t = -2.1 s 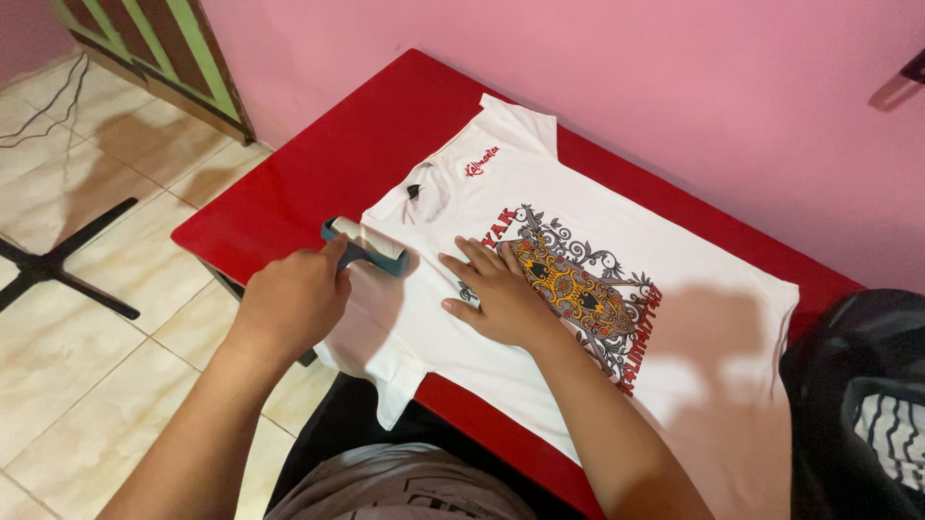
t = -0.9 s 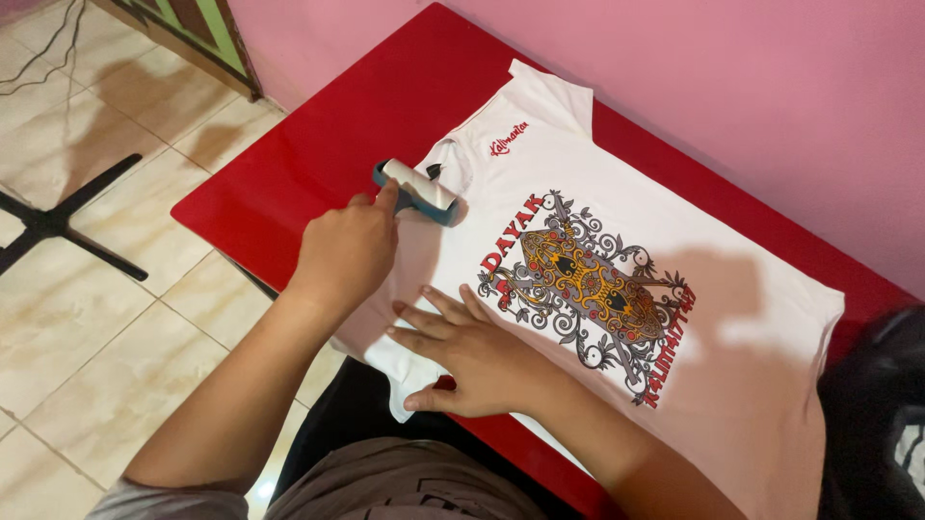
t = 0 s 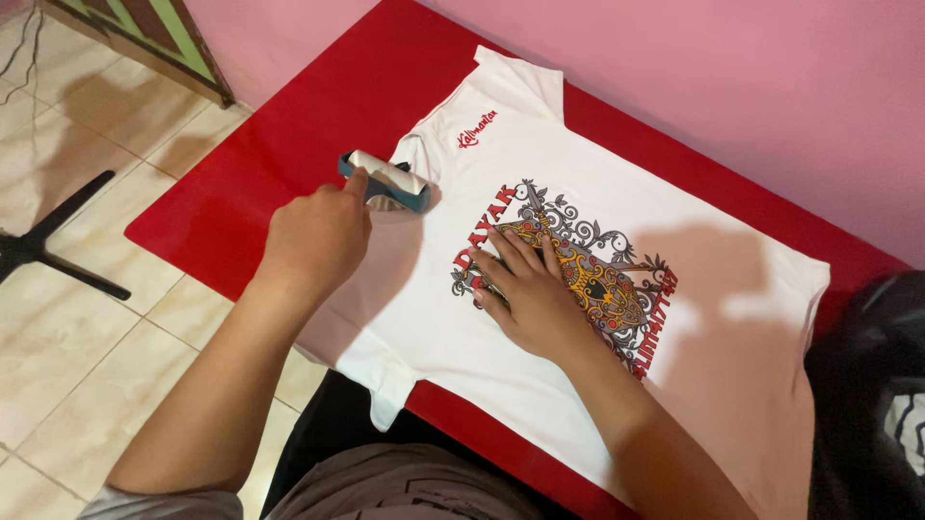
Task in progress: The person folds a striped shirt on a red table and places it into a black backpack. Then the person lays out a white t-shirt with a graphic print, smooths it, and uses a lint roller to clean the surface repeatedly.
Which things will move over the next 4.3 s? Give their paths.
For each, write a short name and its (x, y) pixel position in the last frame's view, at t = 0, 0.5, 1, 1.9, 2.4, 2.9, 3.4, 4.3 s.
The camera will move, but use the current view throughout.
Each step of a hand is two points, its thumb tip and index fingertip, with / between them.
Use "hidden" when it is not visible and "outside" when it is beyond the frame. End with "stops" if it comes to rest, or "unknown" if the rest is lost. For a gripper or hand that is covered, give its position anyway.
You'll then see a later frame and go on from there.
teal lint roller: (382, 185) (397, 165) (419, 137) (457, 83) (491, 55) (486, 116) (517, 86) (532, 49)
left hand: (353, 208)/(355, 169) (376, 184)/(371, 161) (398, 151)/(395, 136) (441, 91)/(440, 82) (471, 76)/(473, 45) (452, 119)/(455, 111) (497, 115)/(503, 75) (503, 75)/(505, 31)

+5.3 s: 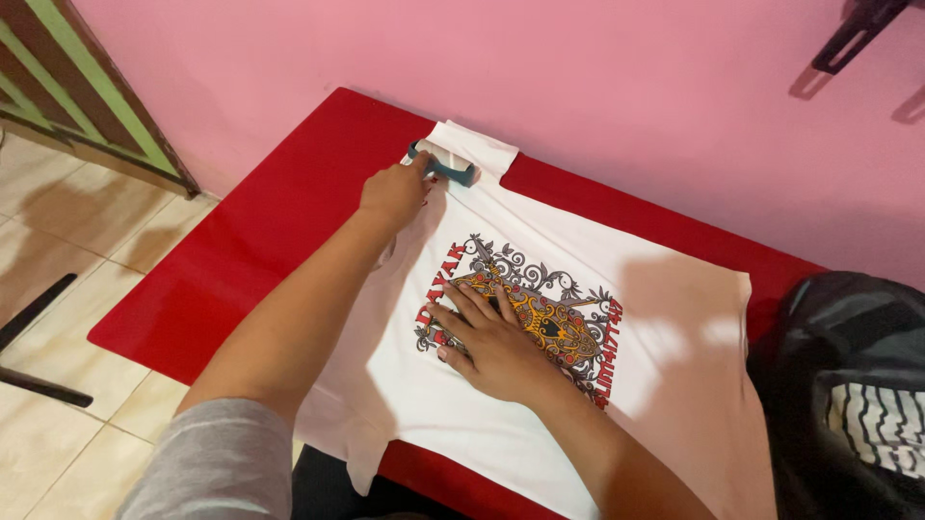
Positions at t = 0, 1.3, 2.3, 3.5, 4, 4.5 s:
teal lint roller: (438, 168) (462, 132) (408, 203) (340, 276) (280, 382) (359, 311)
left hand: (427, 183)/(425, 157) (451, 156)/(450, 118) (391, 215)/(387, 198) (331, 314)/(321, 269) (259, 412)/(253, 378) (347, 352)/(336, 305)

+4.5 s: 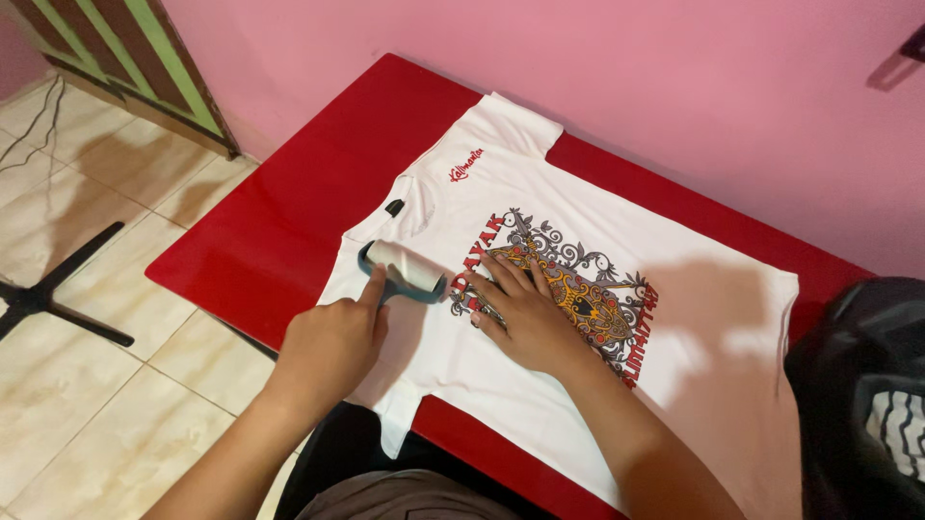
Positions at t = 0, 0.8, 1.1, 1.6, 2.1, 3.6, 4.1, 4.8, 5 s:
teal lint roller: (397, 277) (392, 288) (425, 236) (419, 243) (418, 244) (435, 220) (454, 199) (473, 174) (471, 173)
left hand: (383, 315)/(375, 269) (370, 323)/(366, 279) (414, 268)/(405, 226) (401, 271)/(393, 232) (399, 267)/(393, 235) (417, 241)/(414, 209) (436, 217)/(432, 189) (456, 190)/(452, 174) (452, 190)/(448, 174)

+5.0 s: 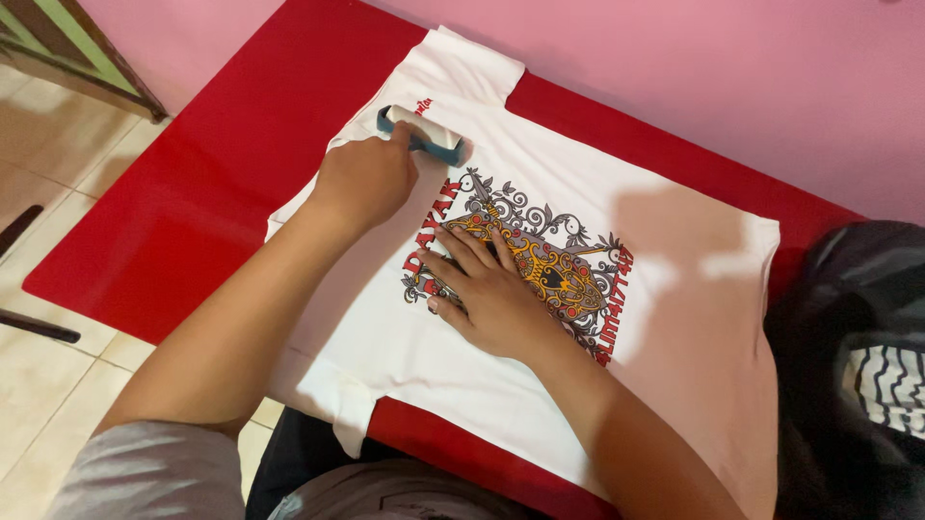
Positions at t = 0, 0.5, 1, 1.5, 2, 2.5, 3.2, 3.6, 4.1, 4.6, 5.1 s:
teal lint roller: (418, 137) (455, 79) (469, 56) (485, 84) (464, 121) (464, 121) (467, 121) (455, 141) (448, 147) (433, 182) (430, 195)
left hand: (398, 160)/(392, 139) (450, 102)/(440, 70) (468, 71)/(456, 55) (473, 100)/(465, 78) (419, 123)/(414, 102) (409, 145)/(411, 117) (401, 144)/(408, 120) (404, 155)/(405, 119) (401, 150)/(400, 123) (402, 151)/(396, 144) (404, 150)/(398, 138)
right hand: (431, 304)/(418, 253) (431, 306)/(419, 253) (430, 311)/(424, 265) (427, 312)/(415, 265) (427, 315)/(413, 265) (447, 312)/(438, 270) (451, 179)/(454, 150) (455, 179)/(452, 140) (457, 184)/(445, 141) (442, 190)/(440, 164) (447, 207)/(431, 181)

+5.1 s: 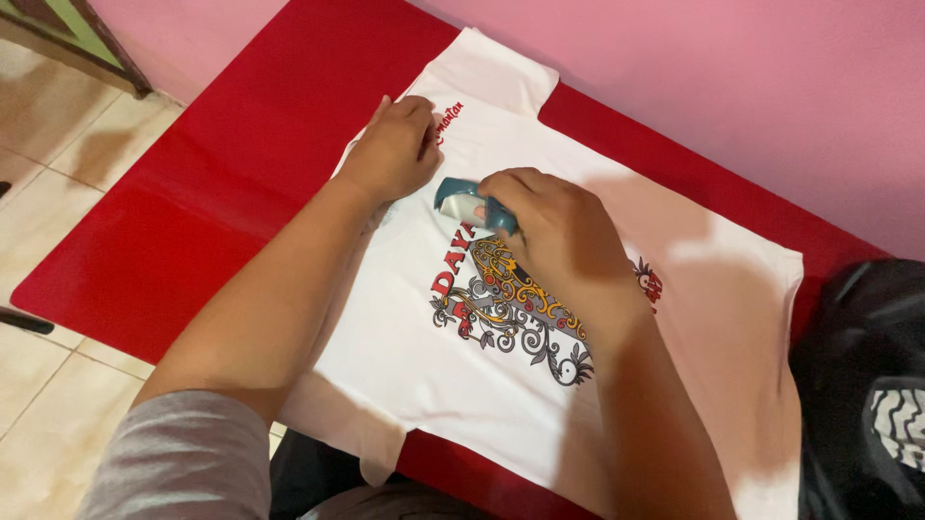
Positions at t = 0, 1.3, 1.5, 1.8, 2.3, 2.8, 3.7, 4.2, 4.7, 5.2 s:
teal lint roller: (476, 207) (443, 270) (439, 314) (435, 361) (450, 409) (470, 358) (476, 283) (476, 278) (473, 315) (477, 292)
left hand: (436, 150)/(430, 137) (444, 152)/(452, 132) (445, 152)/(453, 130) (446, 151)/(454, 130) (443, 152)/(452, 133) (447, 153)/(456, 129) (434, 154)/(460, 105) (435, 153)/(457, 107) (452, 162)/(469, 136) (451, 162)/(469, 137)
right hand: (498, 223)/(485, 194) (477, 297)/(453, 273) (459, 324)/(440, 303) (451, 364)/(449, 353) (471, 405)/(473, 401) (473, 342)/(470, 328) (508, 300)/(490, 284) (500, 292)/(478, 266) (493, 305)/(480, 295) (497, 288)/(481, 269)

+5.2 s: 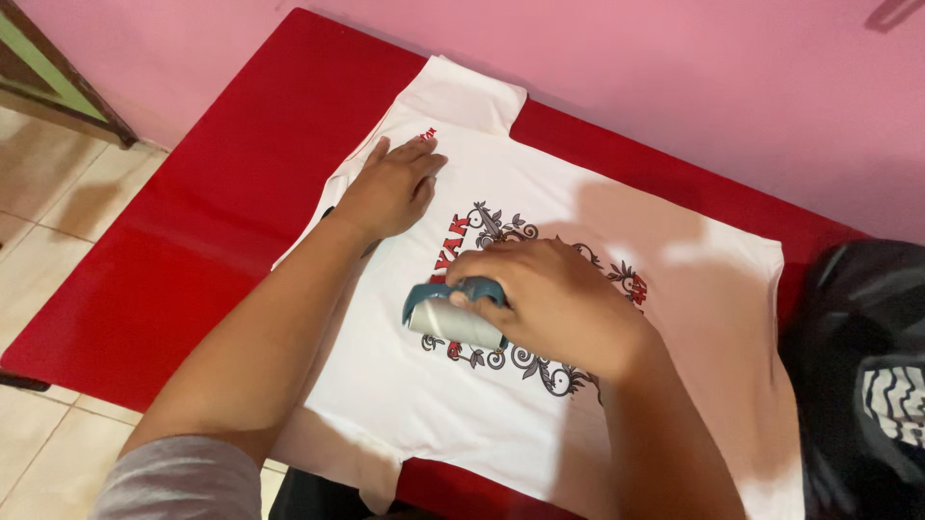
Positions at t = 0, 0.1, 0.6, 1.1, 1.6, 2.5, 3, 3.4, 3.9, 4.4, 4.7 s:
teal lint roller: (455, 311) (456, 291) (454, 325) (459, 257) (453, 303) (458, 291) (468, 235) (466, 246) (476, 221) (499, 177) (492, 181)
right hand: (473, 306)/(456, 289) (475, 293)/(458, 274) (455, 310)/(450, 298) (483, 286)/(473, 263) (462, 293)/(451, 276) (476, 289)/(462, 275) (499, 267)/(479, 233) (493, 260)/(476, 238) (493, 244)/(485, 226) (492, 219)/(487, 188) (490, 214)/(491, 188)

